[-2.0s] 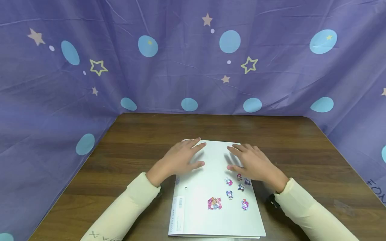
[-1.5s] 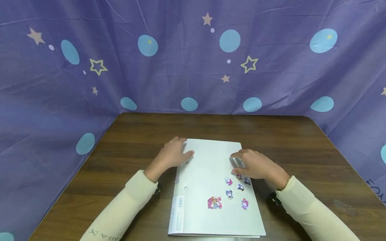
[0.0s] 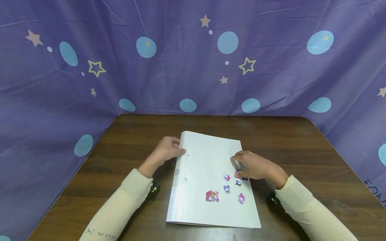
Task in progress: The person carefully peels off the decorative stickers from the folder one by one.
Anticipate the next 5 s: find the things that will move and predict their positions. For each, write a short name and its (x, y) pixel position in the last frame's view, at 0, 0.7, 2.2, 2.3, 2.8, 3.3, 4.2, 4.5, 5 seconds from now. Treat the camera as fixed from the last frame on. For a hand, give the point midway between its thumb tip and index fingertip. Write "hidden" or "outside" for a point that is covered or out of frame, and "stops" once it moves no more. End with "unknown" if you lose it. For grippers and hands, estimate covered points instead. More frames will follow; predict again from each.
white folder: (212, 178) (213, 174) (212, 169) stops

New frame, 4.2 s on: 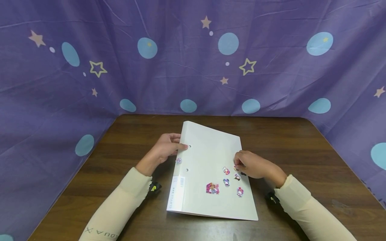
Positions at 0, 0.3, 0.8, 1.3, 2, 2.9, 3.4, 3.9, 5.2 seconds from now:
small red and white cartoon sticker: (236, 167) (236, 167) (237, 166) (239, 165) (251, 165) hidden hidden hidden hidden
right hand: (232, 167) (233, 167) (235, 165) (238, 165) (250, 165) (253, 165) (244, 162) (240, 167) (239, 170)

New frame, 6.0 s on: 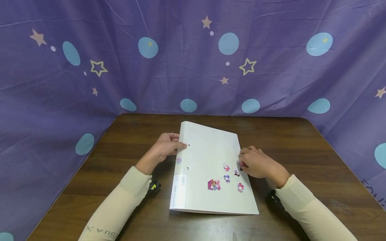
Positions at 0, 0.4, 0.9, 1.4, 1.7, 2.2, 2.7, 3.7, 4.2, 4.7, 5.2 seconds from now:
small dark purple cartoon sticker: (242, 169) (243, 168) (243, 167) (246, 164) (252, 166) (252, 165) hidden hidden hidden hidden hidden
right hand: (240, 168) (241, 166) (241, 166) (246, 164) (251, 166) (251, 166) (247, 162) (233, 172) (234, 176) (234, 173) (232, 170)

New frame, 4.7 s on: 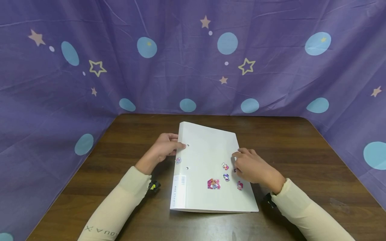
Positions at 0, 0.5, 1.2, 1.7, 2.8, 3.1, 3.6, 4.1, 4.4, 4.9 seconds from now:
small black and white cartoon sticker: (236, 171) (236, 169) (238, 166) (246, 159) (253, 161) hidden hidden hidden hidden (256, 162)
right hand: (234, 173) (232, 169) (237, 164) (246, 158) (249, 160) (244, 158) (233, 160) (222, 164) (223, 168) (221, 167)

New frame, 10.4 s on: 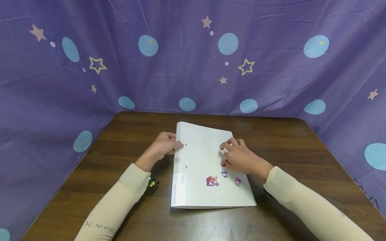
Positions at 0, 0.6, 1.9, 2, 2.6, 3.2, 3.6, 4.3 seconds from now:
small pink and white cartoon sticker: (223, 163) (221, 165) (223, 162) (225, 160) (249, 150) (248, 154) (247, 157) hidden
right hand: (222, 164) (220, 166) (222, 164) (225, 161) (248, 149) (245, 157) (246, 160) (227, 165)

